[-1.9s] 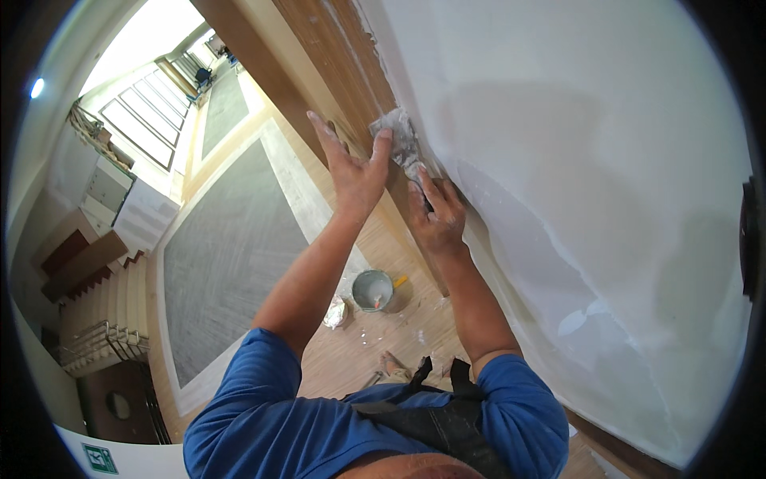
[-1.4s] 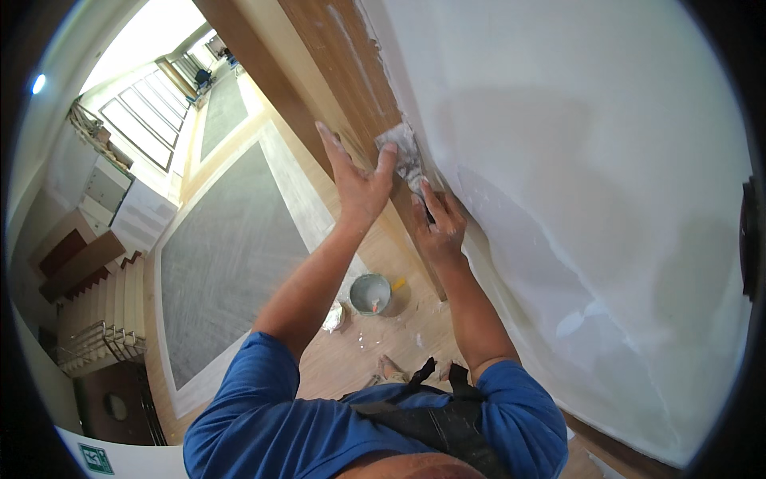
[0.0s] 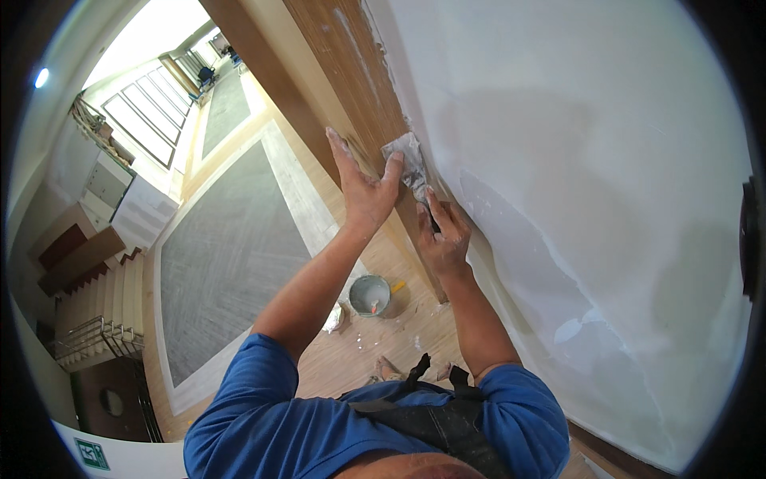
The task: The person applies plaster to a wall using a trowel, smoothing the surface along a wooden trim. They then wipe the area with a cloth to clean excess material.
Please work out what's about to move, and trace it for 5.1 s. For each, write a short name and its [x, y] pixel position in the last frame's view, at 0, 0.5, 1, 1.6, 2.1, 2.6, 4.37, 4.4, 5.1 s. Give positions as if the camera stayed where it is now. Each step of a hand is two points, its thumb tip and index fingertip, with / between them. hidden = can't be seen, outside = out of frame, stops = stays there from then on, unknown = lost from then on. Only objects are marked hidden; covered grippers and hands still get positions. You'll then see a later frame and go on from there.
metal putty knife with dark handle: [415, 175] [413, 166] [416, 176] [414, 165] [414, 176] [413, 172] [405, 160] [406, 161] [402, 147]
right hand: [424, 209]/[429, 188] [423, 203]/[427, 182] [424, 209]/[429, 189] [420, 201]/[427, 180] [419, 209]/[426, 189] [419, 206]/[426, 186] [414, 197]/[420, 175] [414, 197]/[421, 174] [409, 182]/[416, 160]

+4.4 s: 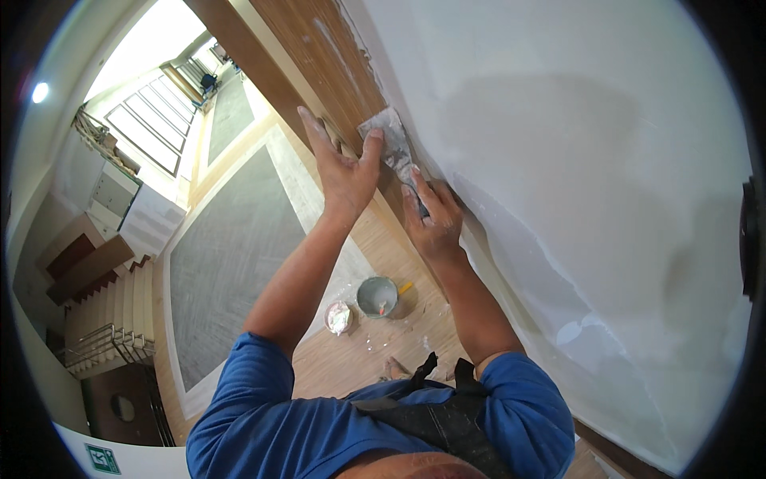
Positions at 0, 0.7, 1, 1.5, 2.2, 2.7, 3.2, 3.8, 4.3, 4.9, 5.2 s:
metal putty knife with dark handle: [399, 154] [394, 140] [406, 162] [401, 153] [396, 141] [388, 123] [394, 137] [376, 103] [373, 107] [368, 78] [375, 99]
left hand: [377, 133]/[307, 113] [369, 116]/[295, 102] [385, 141]/[317, 122] [380, 134]/[314, 114] [378, 120]/[305, 102] [361, 94]/[286, 81] [369, 114]/[300, 97] [346, 70]/[272, 64] [343, 75]/[268, 65] [338, 48]/[260, 45] [345, 65]/[271, 57]
right hand: [409, 191]/[414, 167] [403, 176]/[409, 153] [415, 197]/[421, 176] [411, 191]/[416, 169] [405, 181]/[412, 158] [399, 162]/[406, 136] [404, 177]/[411, 153] [388, 145]/[394, 117] [384, 145]/[390, 119] [380, 122]/[388, 93] [384, 138]/[392, 109]

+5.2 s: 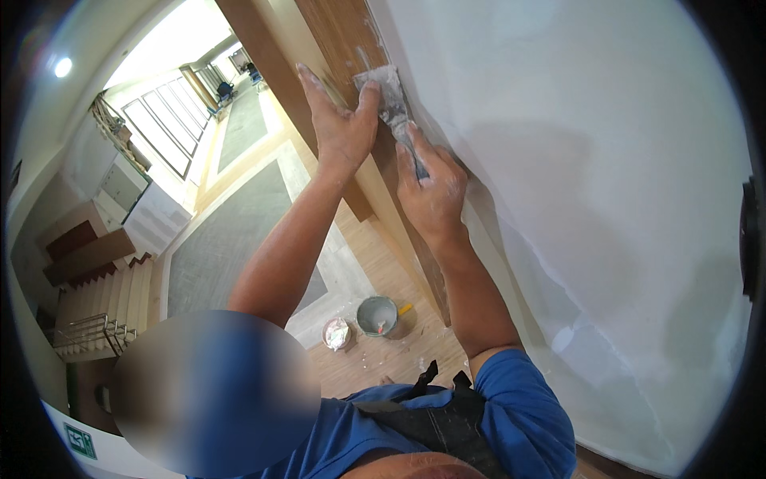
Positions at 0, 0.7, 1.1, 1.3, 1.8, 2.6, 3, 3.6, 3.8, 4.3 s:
metal putty knife with dark handle: [395, 113] [391, 122] [391, 114] [383, 94] [375, 74] [357, 33] [354, 34] [365, 136] [365, 86] outside
left hand: [371, 81]/[303, 66] [368, 89]/[299, 74] [367, 81]/[298, 67] [359, 66]/[291, 58] [348, 42]/[281, 39] unknown
right hand: [401, 149]/[409, 123] [401, 159]/[409, 135] [400, 150]/[407, 125] [392, 131]/[400, 106] [383, 110]/[391, 85] [365, 67]/[374, 45] [358, 64]/[369, 44] [373, 176]/[382, 147] [373, 126]/[383, 96] [340, 19]/outside

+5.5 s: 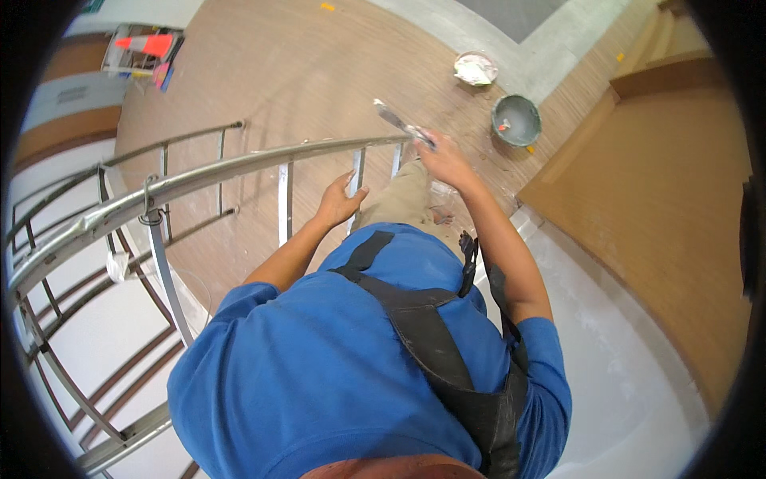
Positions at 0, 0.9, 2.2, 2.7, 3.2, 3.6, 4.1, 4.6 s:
metal putty knife with dark handle: [405, 126] [355, 129] [99, 187] [50, 233] [59, 242] [57, 208] [305, 75] [536, 173]
metal stepladder: [162, 239] [173, 271] [157, 291] [166, 295] [167, 295] [201, 274] [176, 244] [158, 230]
left hand: [365, 190]/[353, 172] [347, 195]/[333, 187] [316, 189]/[300, 177] [316, 189]/[282, 176] [316, 184]/[284, 172] [313, 186]/[280, 175] [309, 185]/[283, 172] [291, 173]/[270, 159]
right hand: [415, 143]/[418, 130] [355, 135]/[352, 125] [121, 183]/[113, 167] [61, 236]/[58, 207] [77, 248]/[65, 222] [68, 210]/[69, 183] [325, 108]/[333, 74] [530, 186]/[529, 183]

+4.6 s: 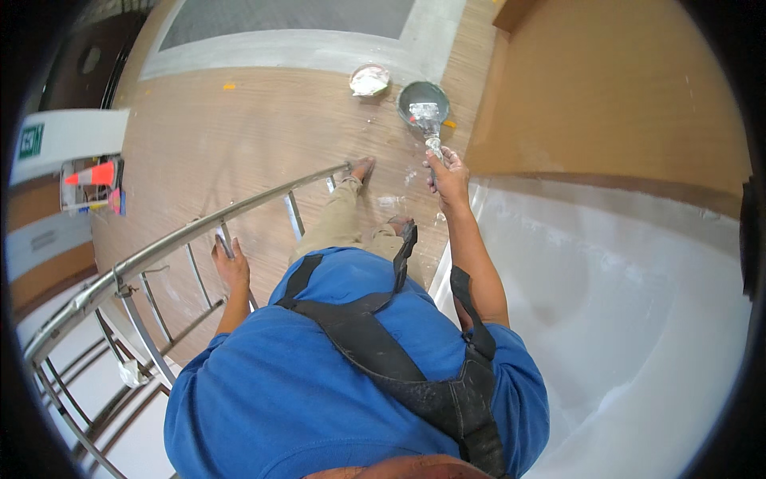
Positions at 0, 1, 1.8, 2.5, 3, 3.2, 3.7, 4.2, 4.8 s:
metal putty knife with dark handle: [431, 135] [452, 163] [435, 127] [441, 110] [462, 160] [496, 183] [562, 196] [492, 179] [457, 188]
metal stepladder: [146, 323] [167, 251] [242, 238] [248, 214] [344, 271] stops
left hand: [235, 240]/[215, 235] [323, 160]/[315, 153] [312, 183]/[306, 172] [311, 168]/[307, 161] [350, 123]/[353, 110] [381, 120]/[389, 104] [443, 85]/[459, 70] [548, 59]/[564, 51] [395, 113]/[406, 110]
right hand: [428, 149]/[433, 148] [449, 167]/[447, 170] [431, 129]/[437, 130] [442, 123]/[437, 119] [458, 158]/[461, 151] [482, 198]/[489, 187] [543, 201]/[564, 202] [487, 179]/[481, 173] [459, 185]/[458, 185]

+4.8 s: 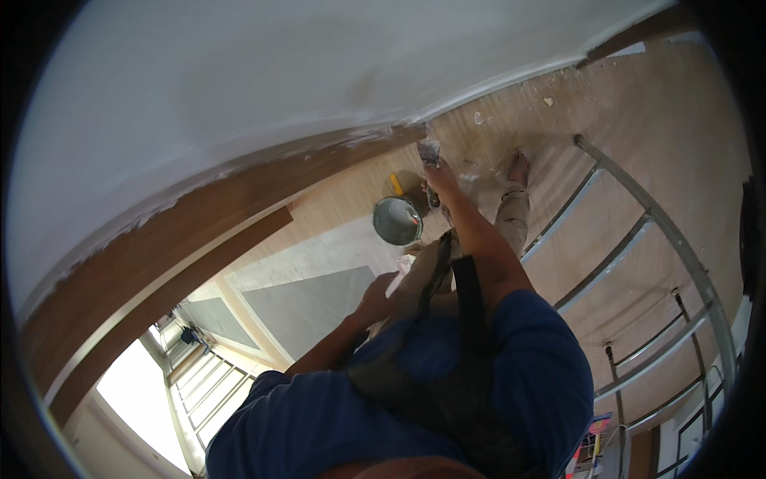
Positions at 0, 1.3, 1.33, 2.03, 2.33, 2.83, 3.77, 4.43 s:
metal putty knife with dark handle: [430, 162] [403, 146] [401, 145] [400, 149] [399, 139] stops
left hand: [402, 289]/[396, 274] [420, 298]/[416, 278] [419, 298]/[416, 279] [437, 277]/[425, 259] [443, 280]/[429, 262] stops
right hand: [424, 164]/[427, 161] [396, 147]/[400, 144] [396, 147]/[400, 144] [402, 155]/[401, 151] [402, 143]/[400, 141] stops

